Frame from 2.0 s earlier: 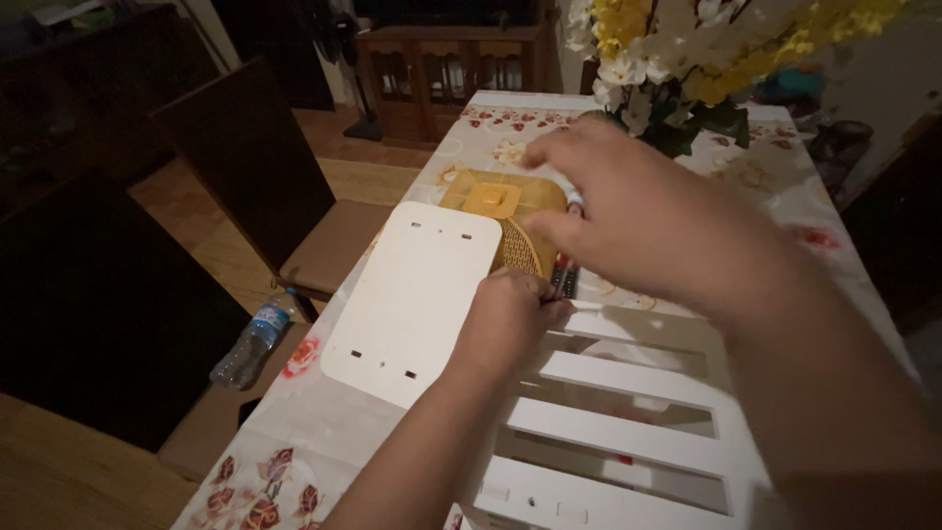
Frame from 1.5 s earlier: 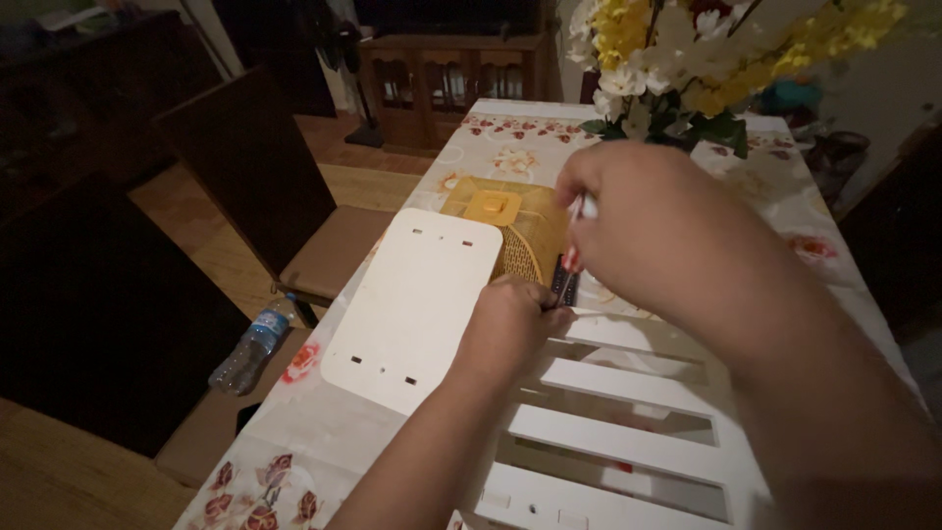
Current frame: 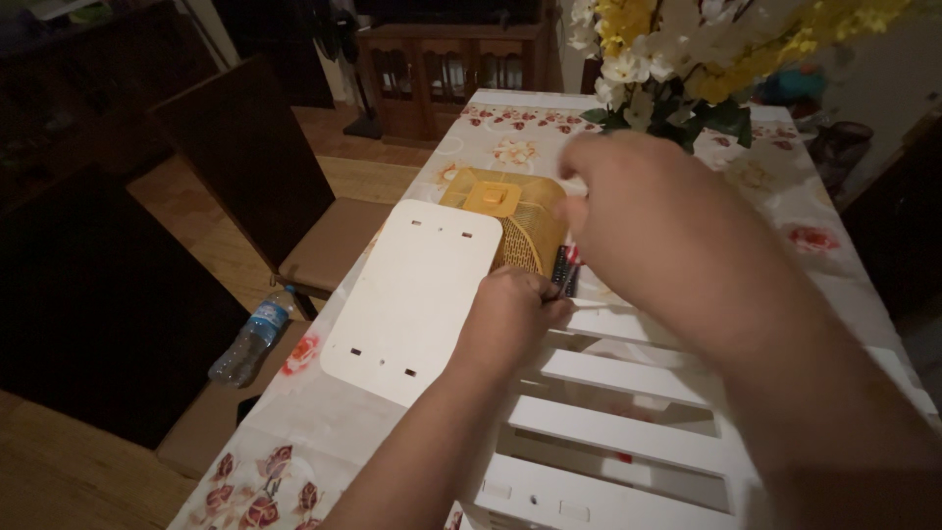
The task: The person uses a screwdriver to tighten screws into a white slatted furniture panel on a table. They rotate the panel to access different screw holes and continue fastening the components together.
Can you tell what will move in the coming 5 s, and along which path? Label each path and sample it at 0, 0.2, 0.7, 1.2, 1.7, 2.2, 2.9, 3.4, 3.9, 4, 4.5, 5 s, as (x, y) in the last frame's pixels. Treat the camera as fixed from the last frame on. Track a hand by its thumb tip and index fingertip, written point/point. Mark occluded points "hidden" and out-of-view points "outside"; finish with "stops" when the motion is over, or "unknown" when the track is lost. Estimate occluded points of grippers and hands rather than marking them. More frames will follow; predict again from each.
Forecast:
red-handled screwdriver: (573, 258) (568, 257) (576, 258) (574, 282) (522, 323) (440, 390) (302, 529) (304, 527) outside stops
white slatted panel: (709, 415) (710, 415) (708, 416) (694, 408) (689, 389) (704, 369) (704, 369) (704, 369) (747, 384) (751, 387) (719, 351) (709, 351)
left hand: (570, 309)/(557, 299) (569, 309)/(555, 298) (569, 308)/(556, 298) (568, 309)/(558, 303) (571, 296)/(565, 289) (325, 283)/(321, 259) (239, 526)/(241, 513) (207, 504)/(203, 498) (456, 512)/(441, 438) (469, 505)/(455, 420) (494, 499)/(506, 457) (503, 501)/(503, 441)
right hand: (565, 200)/(564, 181) (578, 248)/(534, 239) (579, 193)/(597, 177) (574, 214)/(631, 150) (620, 274)/(584, 268) (492, 465)/(493, 374) outside outside/(330, 518) (400, 512)/(401, 463) (426, 506)/(441, 434) (469, 488)/(442, 414) (464, 465)/(456, 405)

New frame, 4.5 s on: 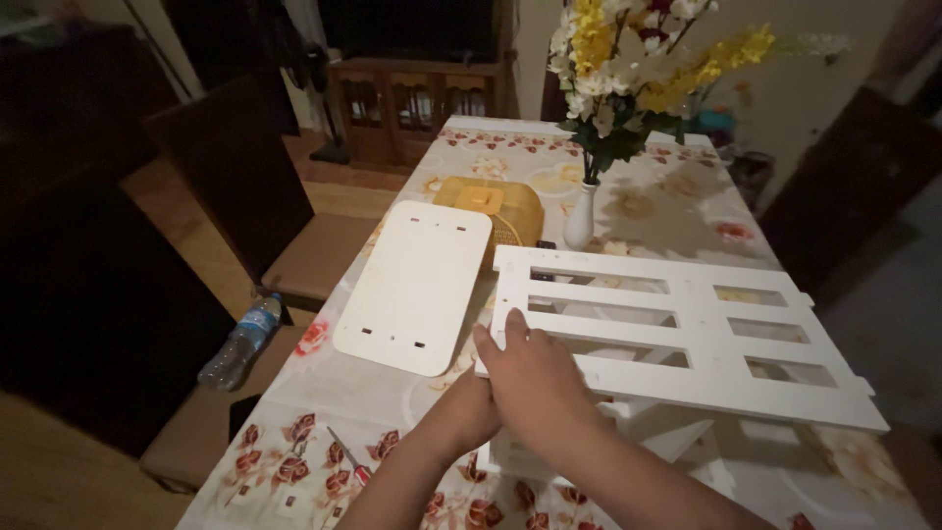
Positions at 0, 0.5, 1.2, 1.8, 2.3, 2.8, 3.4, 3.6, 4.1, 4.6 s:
white slatted panel: (673, 324) (665, 325) (673, 336) (655, 329) (625, 333) (627, 313) (629, 316) (635, 323) (614, 325) (604, 356)
left hand: (522, 396)/(525, 372) (530, 393)/(523, 359) (521, 383)/(518, 365) (629, 477)/(602, 429) (717, 433)/(700, 416) (715, 421)/(689, 366) (709, 428)/(679, 387) (714, 454)/(679, 405) (646, 250)/(624, 249) (650, 256)/(622, 269)
right hand: (506, 380)/(481, 329) (499, 368)/(489, 326) (501, 367)/(493, 337) (737, 408)/(719, 328) (756, 411)/(708, 339) (753, 367)/(709, 308) (754, 384)/(705, 321) (749, 388)/(708, 324) (735, 251)/(722, 249) (676, 252)/(685, 269)

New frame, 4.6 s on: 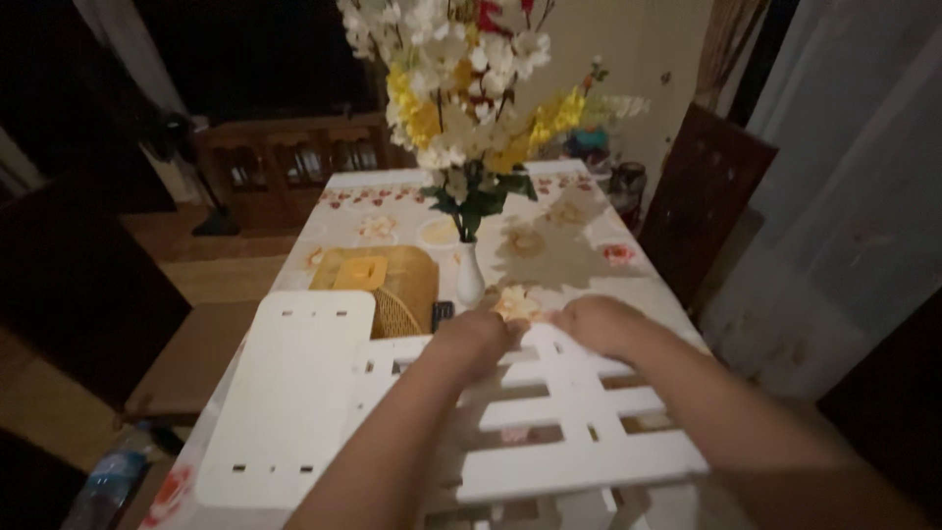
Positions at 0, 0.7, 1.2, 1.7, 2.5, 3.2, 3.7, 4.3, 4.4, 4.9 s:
white slatted panel: (530, 400) (541, 405) (526, 393) (378, 469) outside outside outside outside outside outside
left hand: (522, 328)/(502, 341) (514, 310)/(503, 315) (279, 369)/(312, 402) outside/(121, 520) outside outside outside outside outside (69, 438)/(124, 427)
right hand: (548, 316)/(565, 327) (554, 312)/(577, 336) (550, 287)/(571, 305) (387, 324)/(432, 350) (298, 418)/(357, 444) outside outside outside (119, 527)/outside (103, 504)/(127, 441)

